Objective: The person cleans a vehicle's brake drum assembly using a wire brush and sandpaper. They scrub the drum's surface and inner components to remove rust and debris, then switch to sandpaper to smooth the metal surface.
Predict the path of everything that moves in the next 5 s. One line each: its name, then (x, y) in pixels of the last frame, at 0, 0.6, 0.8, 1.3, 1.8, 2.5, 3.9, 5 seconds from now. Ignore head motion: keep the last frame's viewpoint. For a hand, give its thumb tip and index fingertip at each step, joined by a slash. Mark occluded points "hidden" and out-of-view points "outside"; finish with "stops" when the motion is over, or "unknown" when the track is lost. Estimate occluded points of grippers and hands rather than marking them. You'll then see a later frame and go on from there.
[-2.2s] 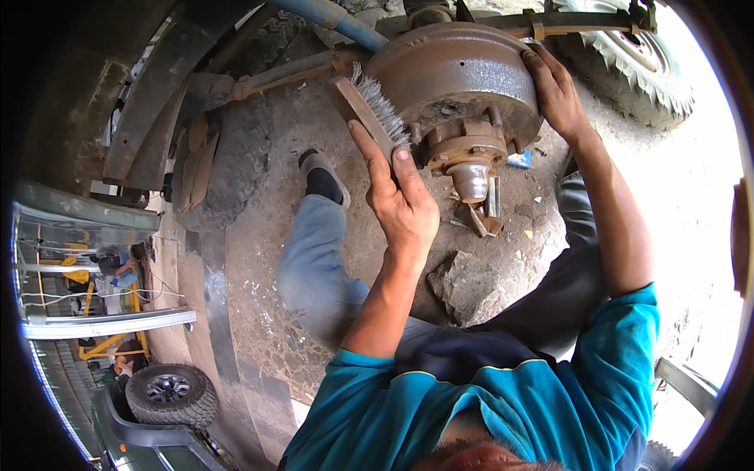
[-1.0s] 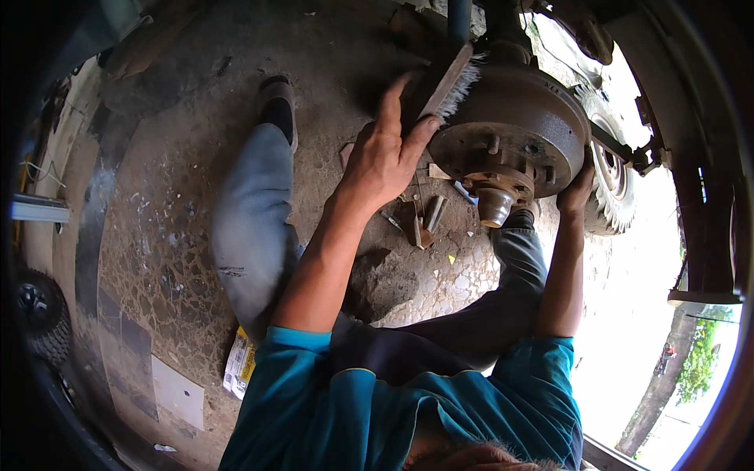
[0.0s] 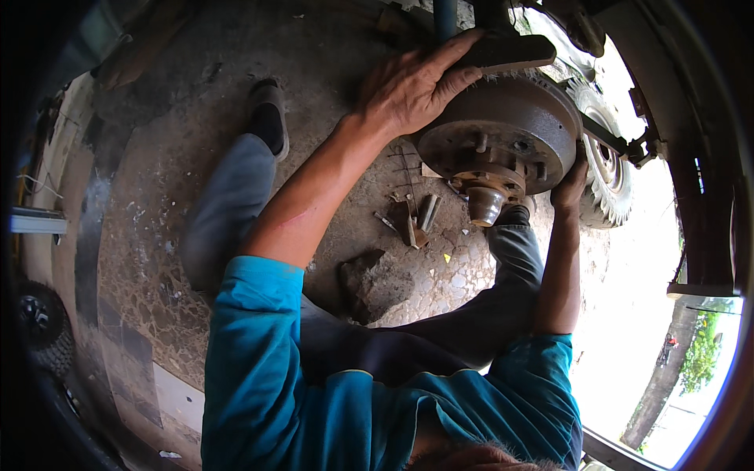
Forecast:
wooden-handled wire brush: (509, 54) (508, 57) (405, 81) (394, 81) (412, 68) (492, 71) (386, 97) (431, 73)
left hand: (467, 79)/(455, 39) (461, 78)/(454, 37) (399, 104)/(387, 68) (387, 100)/(372, 73) (404, 84)/(392, 53) (450, 83)/(448, 47) (384, 123)/(367, 105) (408, 113)/(384, 87)
right hand: (568, 156)/(577, 137) (565, 156)/(578, 138) (564, 152)/(569, 134) (564, 150)/(568, 132) (568, 147)/(564, 131) (567, 145)/(561, 129) (564, 153)/(574, 133) (566, 157)/(580, 139)

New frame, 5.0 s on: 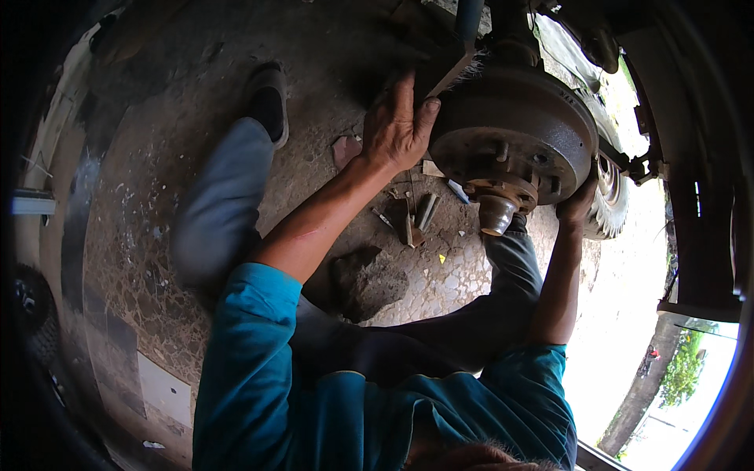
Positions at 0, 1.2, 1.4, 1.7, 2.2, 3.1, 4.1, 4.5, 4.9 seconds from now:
wooden-handled wire brush: (450, 73) (418, 92) (414, 85) (412, 96) (425, 88) (426, 91) (402, 130) (403, 128) (415, 128)
left hand: (422, 112)/(398, 82) (410, 121)/(402, 107) (412, 114)/(402, 88) (406, 125)/(400, 108) (414, 127)/(404, 103) (417, 121)/(404, 94) (411, 154)/(389, 124) (409, 154)/(388, 131) (418, 160)/(395, 131)
right hand: (572, 171)/(588, 154) (569, 170)/(595, 156) (565, 172)/(597, 157) (567, 172)/(599, 158) (566, 176)/(603, 162) (581, 170)/(597, 154) (560, 167)/(593, 153) stops

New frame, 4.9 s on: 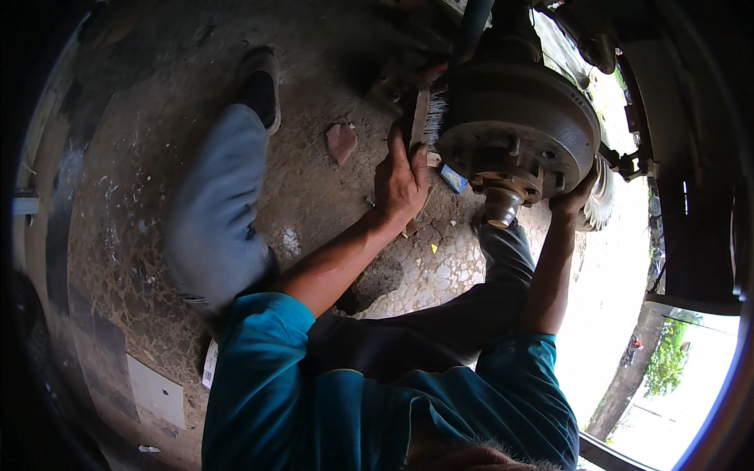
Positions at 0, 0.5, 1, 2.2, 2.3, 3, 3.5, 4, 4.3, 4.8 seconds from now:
wooden-handled wire brush: (424, 118) (425, 94) (483, 84) (497, 89) (515, 84) (421, 102) (408, 103) (413, 97) (410, 107) (422, 87)
left hand: (426, 150)/(403, 120) (427, 132)/(402, 106) (460, 128)/(432, 90) (469, 116)/(443, 73) (478, 113)/(452, 68) (417, 131)/(393, 106) (413, 129)/(393, 114) (413, 125)/(412, 121) (416, 138)/(410, 127) (421, 125)/(408, 104)
right hand: (572, 163)/(588, 149) (562, 163)/(589, 152) (559, 167)/(591, 158) (573, 157)/(570, 141) (571, 157)/(570, 139) (577, 158)/(571, 142) (582, 159)/(573, 142) (556, 170)/(591, 158) (559, 175)/(600, 162) (577, 174)/(598, 159)

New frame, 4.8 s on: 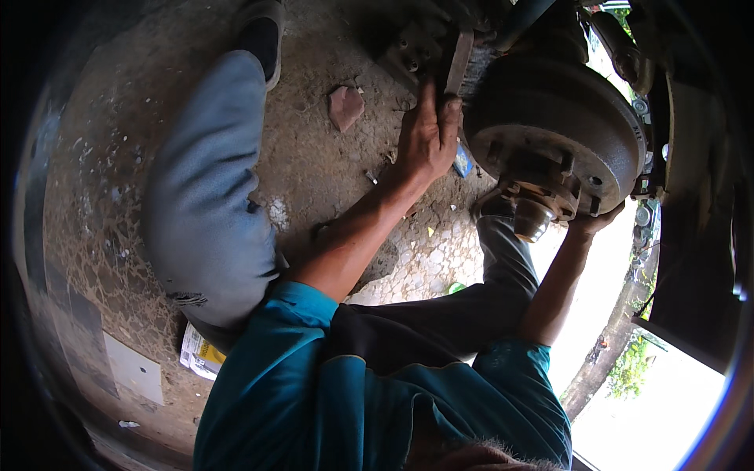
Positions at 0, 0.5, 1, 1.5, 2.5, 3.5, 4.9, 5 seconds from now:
wooden-handled wire brush: (461, 64) (438, 98) (463, 72) (459, 62) (382, 121) (361, 167) stops
folded sheet of sandpaper: (405, 196) (405, 196) (405, 196) (405, 196) (405, 196) (398, 188) (678, 188) (681, 177)
left hand: (451, 106)/(437, 78) (435, 133)/(417, 102) (450, 107)/(429, 71) (449, 95)/(431, 65) (378, 140)/(361, 131) (375, 200)/(394, 191) (611, 123)/(624, 54) (612, 114)/(620, 46)
right hand: (598, 189)/(619, 179) (600, 189)/(621, 176) (600, 188)/(619, 176) (604, 184)/(612, 170) (597, 171)/(611, 163) (604, 174)/(606, 156) (594, 151)/(591, 132) (589, 145)/(590, 128)

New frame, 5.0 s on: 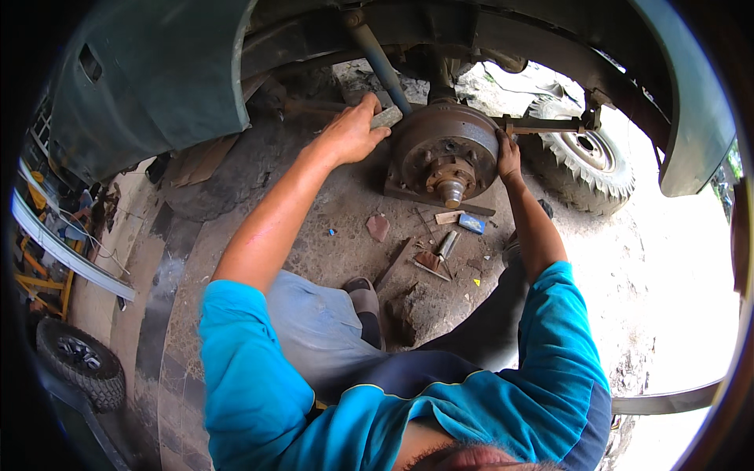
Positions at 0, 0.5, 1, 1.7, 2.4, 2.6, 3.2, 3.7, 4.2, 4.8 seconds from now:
folded sheet of sandpaper: (386, 118) (381, 113) (401, 122) (409, 121) (429, 94) (426, 99) (441, 98) (450, 93) (452, 91) (457, 89)
left hand: (386, 130)/(373, 111) (389, 122)/(384, 109) (408, 138)/(399, 120) (407, 106)/(402, 103) (436, 77)/(421, 74) (411, 85)/(413, 84) (427, 100)/(420, 101) (425, 98)/(419, 100) (429, 106)/(428, 102) (434, 111)/(435, 104)
right hand: (500, 136)/(496, 127) (511, 125)/(514, 135) (510, 106)/(504, 115) (468, 110)/(472, 108) (440, 117)/(445, 94) (443, 119)/(441, 95) (457, 105)/(454, 107) (458, 103)/(454, 99) (459, 100)/(461, 99) (461, 96)/(456, 97)

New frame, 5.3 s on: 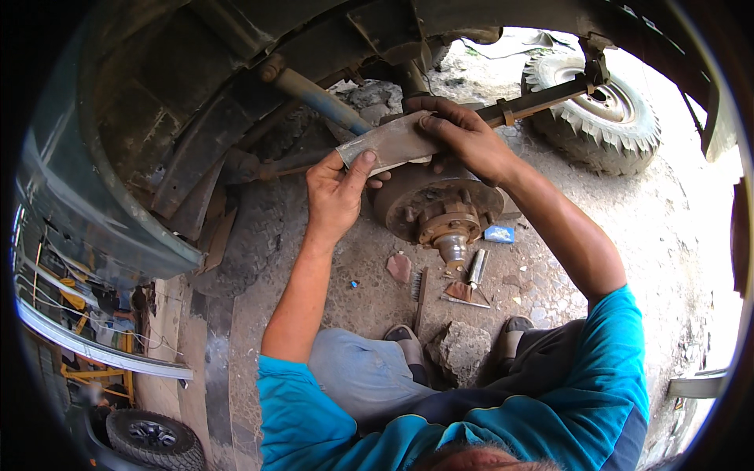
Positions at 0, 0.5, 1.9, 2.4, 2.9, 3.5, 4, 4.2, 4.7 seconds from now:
folded sheet of sandpaper: (390, 144) (395, 146) (388, 147) (390, 138) (395, 168) (404, 177) (393, 195) (355, 168) (371, 193)
left hand: (373, 153)/(379, 148) (380, 168)/(381, 150) (359, 165)/(350, 174) (365, 159)/(366, 141) (384, 165)/(383, 159) (389, 169)/(393, 173) (400, 183)/(406, 164) (355, 165)/(351, 150) (375, 210)/(361, 185)
right hand: (423, 121)/(410, 116) (424, 138)/(414, 123) (420, 136)/(414, 113) (420, 147)/(408, 140) (412, 166)/(411, 167) (413, 143)/(411, 158) (403, 179)/(402, 179) (436, 122)/(433, 113) (464, 126)/(463, 127)

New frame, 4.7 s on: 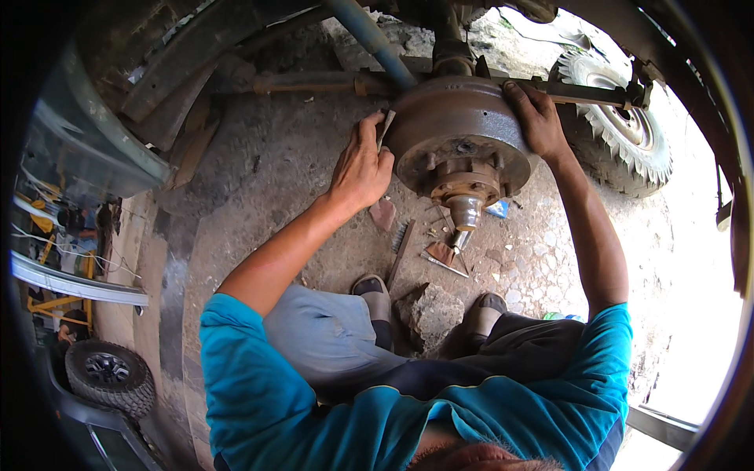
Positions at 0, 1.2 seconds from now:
folded sheet of sandpaper: (385, 127) (425, 124)
left hand: (384, 147)/(375, 116) (439, 154)/(422, 128)

